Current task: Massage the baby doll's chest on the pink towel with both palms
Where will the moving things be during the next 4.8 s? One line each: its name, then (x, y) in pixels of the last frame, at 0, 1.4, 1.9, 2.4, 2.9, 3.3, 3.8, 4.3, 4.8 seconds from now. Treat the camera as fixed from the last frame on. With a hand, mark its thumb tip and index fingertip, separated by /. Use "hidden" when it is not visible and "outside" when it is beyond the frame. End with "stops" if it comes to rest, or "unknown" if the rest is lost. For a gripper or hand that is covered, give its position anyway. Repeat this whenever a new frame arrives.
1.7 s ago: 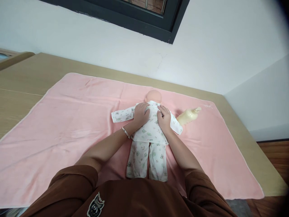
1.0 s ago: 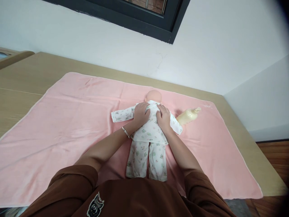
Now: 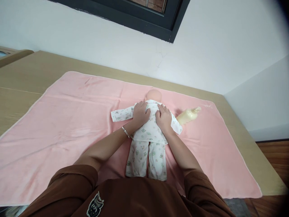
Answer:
left hand: (148, 109)/(149, 103) (150, 109)/(151, 104) (149, 110)/(150, 107) (150, 110)/(151, 107) (150, 110)/(151, 106) (150, 111)/(152, 109) (149, 109)/(151, 105) stops
right hand: (158, 111)/(157, 105) (157, 113)/(156, 107) (159, 113)/(157, 108) (158, 112)/(156, 107) (157, 112)/(157, 107) (158, 113)/(156, 110) (159, 112)/(158, 105) (153, 115)/(152, 106) (152, 116)/(153, 106)

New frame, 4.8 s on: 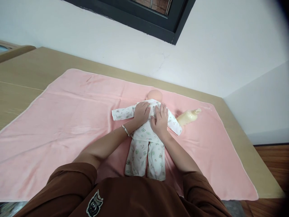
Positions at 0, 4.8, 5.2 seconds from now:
left hand: (149, 107)/(151, 105) (188, 107)/(193, 111) (186, 106)/(191, 109)
right hand: (153, 116)/(154, 106) (216, 117)/(214, 106) (196, 114)/(191, 106)

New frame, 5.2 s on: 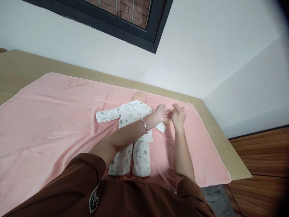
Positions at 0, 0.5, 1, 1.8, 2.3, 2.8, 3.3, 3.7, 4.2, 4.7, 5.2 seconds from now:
left hand: (166, 105)/(171, 108) (162, 113)/(167, 116) (143, 109)/(152, 111) (136, 103)/(143, 102) (148, 117)/(148, 105) (128, 104)/(136, 96) unknown
right hand: (175, 112)/(171, 106) (173, 112)/(171, 106) (170, 117)/(168, 107) (120, 129)/(123, 106) (144, 113)/(139, 100) (122, 136)/(124, 111) (138, 130)/(145, 104) (114, 148)/(125, 115) (130, 119)/(129, 105) (139, 114)/(137, 108) (137, 114)/(135, 108)

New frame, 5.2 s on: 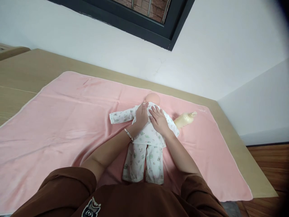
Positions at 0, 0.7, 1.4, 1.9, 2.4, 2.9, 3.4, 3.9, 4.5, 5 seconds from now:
left hand: (144, 103)/(149, 103) (144, 106)/(149, 106) (146, 107)/(150, 106) (147, 108)/(151, 107) (150, 112)/(150, 106) (150, 112)/(152, 109) (150, 112)/(152, 107) (150, 112)/(151, 107) (150, 113)/(153, 110) (149, 113)/(151, 106)
right hand: (151, 116)/(148, 110) (149, 118)/(146, 111) (151, 114)/(149, 107) (152, 113)/(155, 102) (154, 112)/(157, 108) (154, 114)/(153, 108) (155, 114)/(154, 107) (156, 114)/(154, 108) (156, 115)/(151, 109) (155, 114)/(154, 106)

